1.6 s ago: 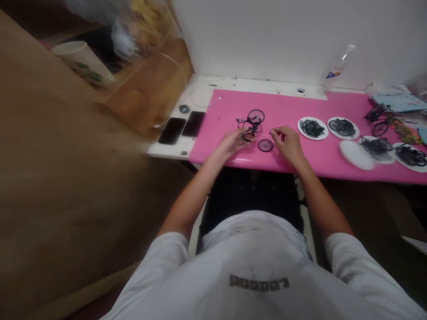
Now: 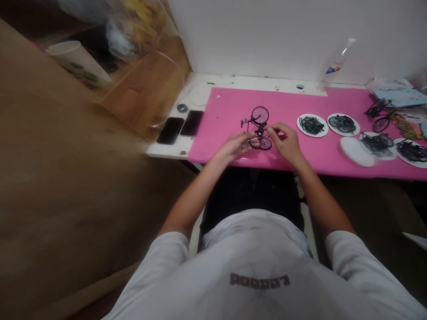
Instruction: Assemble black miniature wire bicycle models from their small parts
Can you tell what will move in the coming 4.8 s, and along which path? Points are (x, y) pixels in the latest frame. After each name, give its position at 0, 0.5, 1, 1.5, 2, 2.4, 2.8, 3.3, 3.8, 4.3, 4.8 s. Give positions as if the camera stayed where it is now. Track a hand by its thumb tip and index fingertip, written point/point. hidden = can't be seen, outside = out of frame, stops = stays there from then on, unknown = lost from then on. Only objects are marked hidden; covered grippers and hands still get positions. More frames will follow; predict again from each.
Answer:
black miniature bicycle model: (256, 129) (253, 119) (249, 115) (252, 121) (256, 123) (255, 122) (257, 123) (254, 120) (257, 120) (256, 120) (253, 121)
black miniature spoked wheel: (265, 143) (265, 144) (265, 139) (268, 133) (272, 131) (269, 141) stops
left hand: (254, 133)/(255, 136) (249, 126)/(248, 130) (247, 124)/(244, 128) (251, 127)/(248, 130) (255, 131)/(252, 131) (256, 129)/(252, 129) (257, 132)/(254, 130) (257, 129)/(252, 129) (257, 132)/(254, 126) (265, 139)/(258, 123) (262, 135)/(255, 127)
right hand: (267, 129)/(264, 132) (262, 147)/(267, 137) (265, 142)/(264, 137) (269, 127)/(271, 134) (271, 127)/(272, 128) (270, 134)/(269, 132) (267, 128)/(266, 132) (259, 136)/(259, 136) (262, 134)/(266, 138) (265, 135)/(264, 138) (261, 138)/(260, 141)

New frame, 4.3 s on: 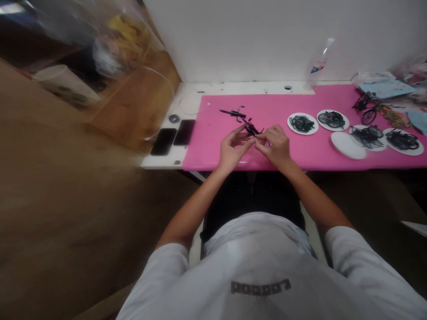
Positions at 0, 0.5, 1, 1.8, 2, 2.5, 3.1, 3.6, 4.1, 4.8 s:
black miniature bicycle model: (246, 124) (242, 125) (242, 124) (245, 127) (246, 126) (246, 128) (244, 129) (244, 131) (244, 132) (241, 133)
left hand: (255, 141)/(248, 126) (252, 137)/(245, 130) (249, 134)/(244, 130) (251, 136)/(243, 128) (255, 141)/(243, 124) (261, 152)/(251, 127) (258, 143)/(250, 129) stops
right hand: (255, 137)/(255, 140) (251, 140)/(251, 143) (253, 138)/(252, 140) (254, 142)/(254, 142) (257, 140)/(256, 140) (261, 139)/(258, 138) (260, 141)/(259, 139) (261, 142)/(262, 142) (262, 143)/(266, 144) (262, 143)/(267, 144)

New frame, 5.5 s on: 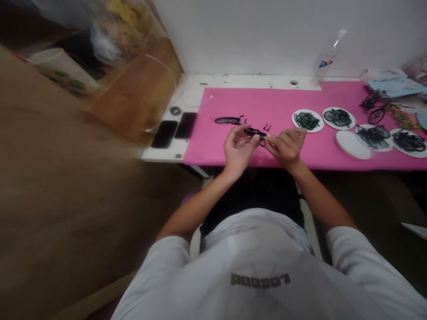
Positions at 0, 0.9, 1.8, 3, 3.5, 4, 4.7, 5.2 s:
black miniature bicycle model: (246, 128) (244, 126) (236, 122) (238, 124) (240, 124) (242, 125) stops
left hand: (259, 137)/(250, 126) (257, 136)/(248, 123) (246, 129)/(239, 119) (248, 133)/(245, 120) (251, 131)/(246, 120) (254, 132)/(247, 121) (252, 131)/(238, 119) (251, 131)/(242, 123)
right hand: (263, 138)/(267, 140) (262, 141)/(261, 136) (262, 146)/(265, 129) (263, 139)/(262, 133) (260, 135)/(263, 133) (259, 137)/(259, 134) stops

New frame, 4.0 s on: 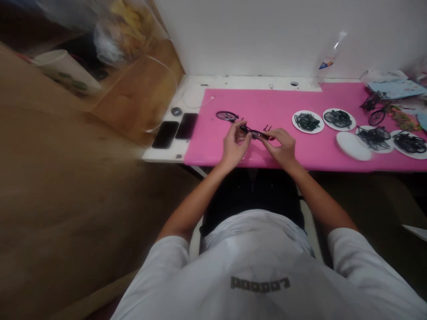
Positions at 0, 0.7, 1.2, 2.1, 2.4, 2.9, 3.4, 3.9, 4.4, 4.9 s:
left hand: (255, 133)/(247, 122) (252, 132)/(238, 120) (251, 131)/(242, 124) (255, 134)/(243, 125) stops

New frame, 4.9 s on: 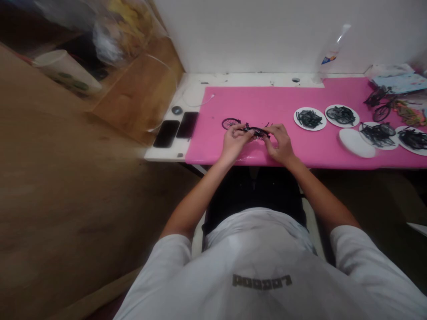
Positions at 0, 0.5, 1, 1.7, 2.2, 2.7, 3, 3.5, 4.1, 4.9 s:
black miniature bicycle model: (247, 128) (248, 128) (250, 127) (251, 127) (252, 127) (255, 125) (254, 125) (252, 127) (250, 131) (250, 131)
left hand: (254, 129)/(244, 126) (256, 131)/(246, 126) (257, 133)/(247, 126) (257, 135)/(248, 126) (260, 139)/(248, 127) (257, 137)/(249, 122) (259, 143)/(258, 134) (250, 137)/(254, 135) (251, 136)/(249, 140) (251, 138)/(251, 141)
right hand: (265, 137)/(258, 130) (258, 142)/(258, 132) (255, 145)/(258, 130) (259, 140)/(261, 131) (262, 139)/(262, 132) (266, 136)/(267, 130) (267, 137)/(265, 133) (265, 140)/(264, 140) (262, 143)/(261, 144) (263, 142)/(261, 143)

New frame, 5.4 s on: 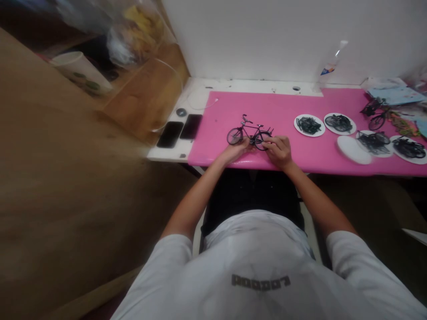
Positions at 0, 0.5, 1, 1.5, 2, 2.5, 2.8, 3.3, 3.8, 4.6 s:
small black-handled screwdriver: hidden hidden (285, 142) (285, 142) (285, 142) (285, 142) (285, 142) (285, 142) (281, 141) (277, 135)
right hand: (264, 146)/(261, 146) (257, 149)/(260, 138) (255, 147)/(256, 141) (254, 148)/(256, 138) (255, 147)/(257, 138) (255, 146)/(253, 139) (255, 146)/(254, 139) (276, 133)/(274, 129) (282, 140)/(284, 143) (272, 136)/(272, 135)

